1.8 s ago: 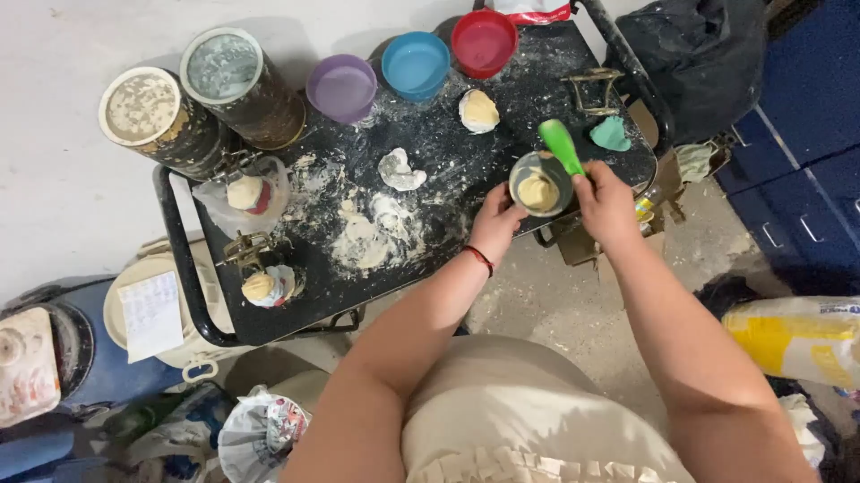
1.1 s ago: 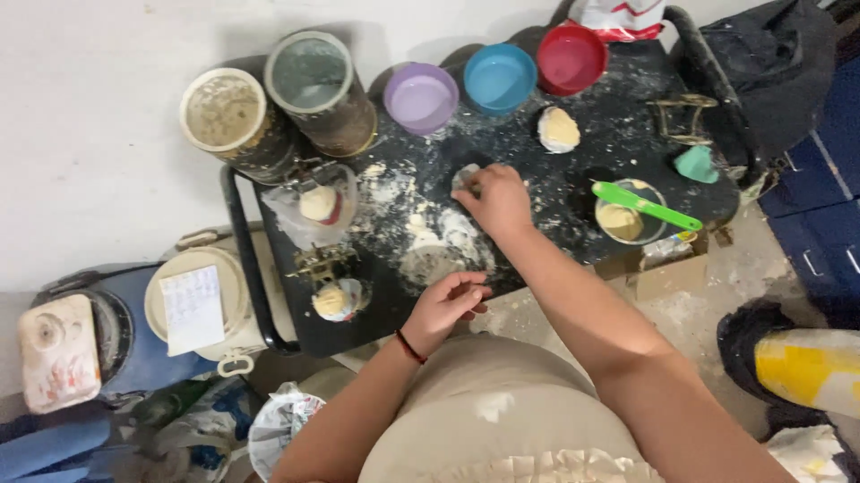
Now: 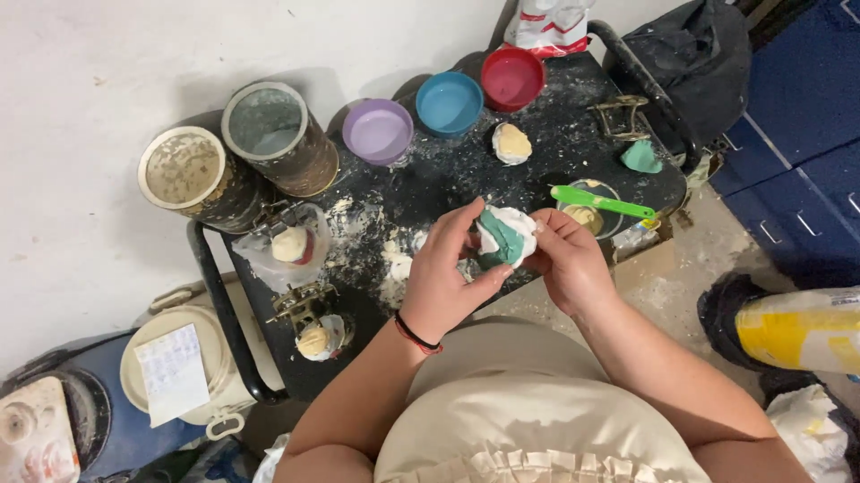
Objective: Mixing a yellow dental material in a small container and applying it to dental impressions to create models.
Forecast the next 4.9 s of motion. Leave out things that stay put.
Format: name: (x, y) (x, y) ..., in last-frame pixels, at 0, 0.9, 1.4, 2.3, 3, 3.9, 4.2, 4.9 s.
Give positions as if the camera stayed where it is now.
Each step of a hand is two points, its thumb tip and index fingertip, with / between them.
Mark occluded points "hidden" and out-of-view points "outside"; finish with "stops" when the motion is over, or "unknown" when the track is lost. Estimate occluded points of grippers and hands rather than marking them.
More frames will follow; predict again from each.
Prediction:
green horseshoe-shaped dental cast: (499, 241) (500, 238) (501, 256) (500, 260) (492, 240) (502, 247) (501, 250) hidden
left hand: (508, 265)/(476, 199) (509, 251)/(490, 200) (512, 264)/(491, 228) (509, 265)/(484, 237) (490, 235)/(467, 210) (506, 249)/(480, 209) (498, 251)/(475, 220) (493, 258)/(481, 207)
right hand: (534, 223)/(526, 229) (540, 228)/(530, 225) (529, 250)/(513, 229) (534, 248)/(515, 222) (517, 268)/(526, 221) (539, 235)/(526, 237) (538, 239)/(531, 242) (531, 245)/(526, 248)

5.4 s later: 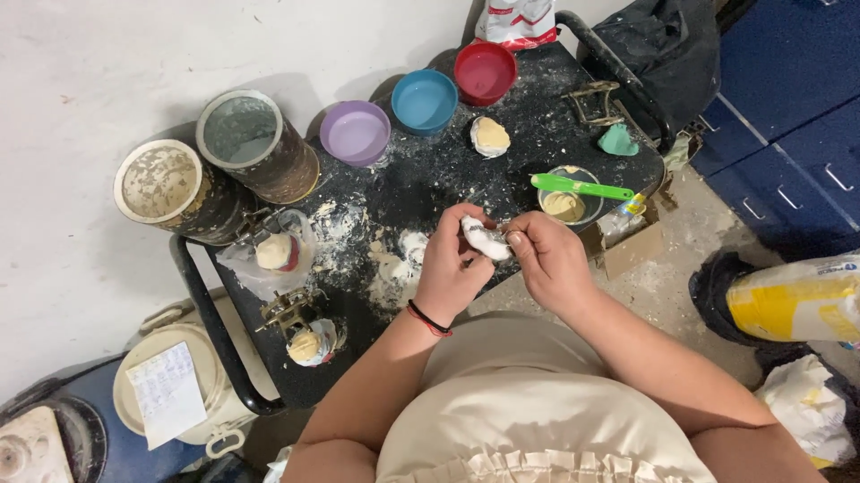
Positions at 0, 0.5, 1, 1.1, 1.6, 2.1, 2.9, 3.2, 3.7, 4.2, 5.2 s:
small clear mixing cup: (570, 197) (570, 197) (570, 197) (570, 197) (570, 197) (570, 197) (570, 197) (570, 197) (570, 197) (565, 204) (539, 190)
green spatula: (582, 188) (582, 188) (582, 188) (582, 188) (582, 188) (582, 188) (582, 188) (582, 188) (640, 149) (662, 138) (620, 180)
white dental impression tray: (485, 239) (487, 234) (488, 230) (495, 225) (545, 186) (525, 204) (493, 223) stops
green horseshoe-shaped dental cast: hidden (482, 248) (478, 244) (478, 246) (435, 246) (376, 238) (368, 245) stops
left hand: (484, 256)/(484, 212) (480, 255)/(482, 213) (477, 256)/(479, 206) (472, 260)/(480, 206) (434, 269)/(429, 228) (374, 257)/(361, 234) (465, 270)/(453, 252) (466, 271)/(462, 259) (525, 212)/(531, 223) (548, 202)/(548, 166) (521, 168)/(531, 145)
right hand: (515, 231)/(512, 239) (514, 220)/(510, 230) (514, 211)/(510, 224) (524, 204)/(516, 215) (568, 177)/(555, 176) (543, 200)/(531, 195) (484, 253)/(481, 249) (572, 223)/(564, 214) (614, 186)/(618, 193) (608, 183)/(591, 189) (586, 216)/(567, 201)

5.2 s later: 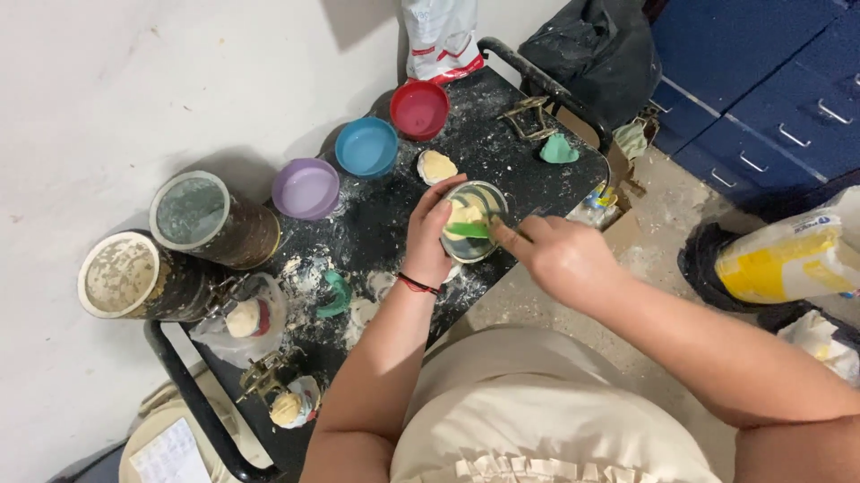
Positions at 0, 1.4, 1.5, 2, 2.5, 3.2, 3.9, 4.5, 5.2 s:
small clear mixing cup: (473, 221) (489, 208) (488, 204) stops
green spatula: (489, 232) (536, 224) (535, 224) (512, 232) (513, 239) (504, 244) (509, 227) (503, 198) (501, 177)
white dental impression tray: (441, 258) (441, 258) (441, 258) (439, 259) (445, 259) (440, 247) (441, 245) (462, 219) (485, 204)
left hand: (453, 203)/(462, 179) (463, 195)/(472, 183) (469, 186)/(471, 177) (445, 286)/(428, 278) (451, 278)/(435, 280) (453, 265)/(431, 262) (435, 262)/(434, 261) (459, 246)/(461, 243) (483, 232)/(483, 231)
right hand: (521, 239)/(501, 228) (556, 240)/(546, 235) (557, 240)/(547, 235) (544, 245)/(532, 239) (543, 247)/(531, 242) (548, 244)/(537, 240) (540, 242)/(529, 238) (551, 222)/(546, 212) (547, 206)/(542, 197)

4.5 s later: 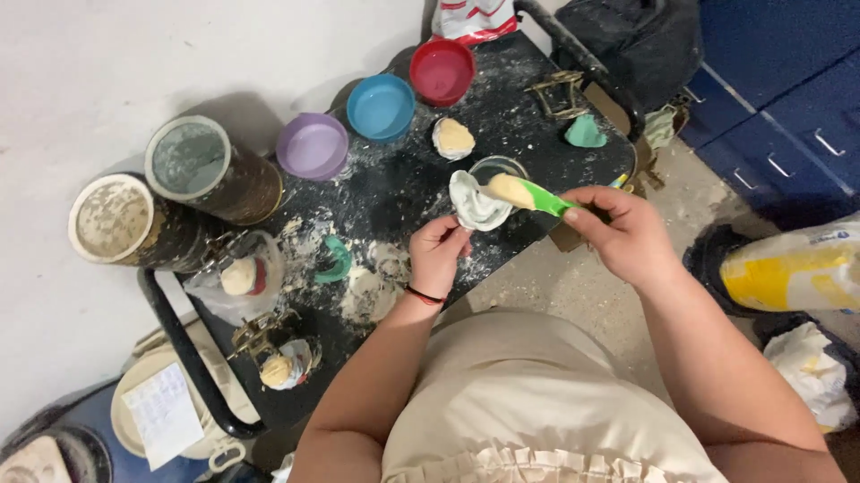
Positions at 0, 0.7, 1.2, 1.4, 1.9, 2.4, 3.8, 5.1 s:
green spatula: (542, 200) (548, 192) (551, 184) (553, 180) (540, 185) (524, 169) stops
white dental impression tray: (477, 203) (504, 190) (497, 189) (496, 190) (460, 202) (489, 203) stops
left hand: (468, 227)/(471, 224) (495, 215)/(495, 214) (488, 215)/(488, 215) (485, 215)/(485, 217) (452, 224)/(453, 224) (480, 224)/(481, 224) stops
right hand: (571, 215)/(568, 203) (571, 198)/(567, 187) (580, 177)/(578, 171) (581, 173)/(578, 166) (570, 190)/(558, 175) (531, 160)/(530, 157) stops

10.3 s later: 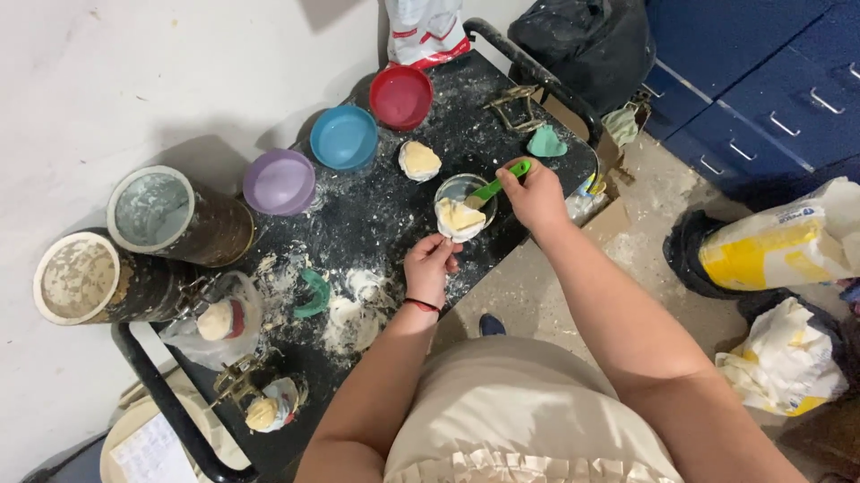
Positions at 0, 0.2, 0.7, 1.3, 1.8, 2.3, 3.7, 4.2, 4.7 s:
green spatula: (497, 185) (497, 186) (498, 185) (497, 186) (499, 186) (508, 181) (531, 176) (530, 191) (521, 194)
white dental impression tray: (460, 220) (461, 221) (461, 220) (461, 220) (459, 221) (460, 208) (444, 217) (450, 199) (452, 202)
left hand: (450, 240)/(451, 239) (450, 241)/(450, 240) (450, 240)/(450, 239) (451, 241)/(453, 241) (448, 241)/(450, 240) (446, 228)/(448, 227) (427, 221)/(428, 222) (428, 217)/(434, 216) (432, 222)/(437, 217)
right hand: (501, 175)/(505, 174) (502, 176)/(507, 174) (503, 175)/(507, 173) (502, 176)/(505, 174) (504, 178)/(508, 174) (514, 175)/(513, 168) (555, 154)/(547, 149) (552, 195)/(549, 183) (547, 200)/(540, 190)

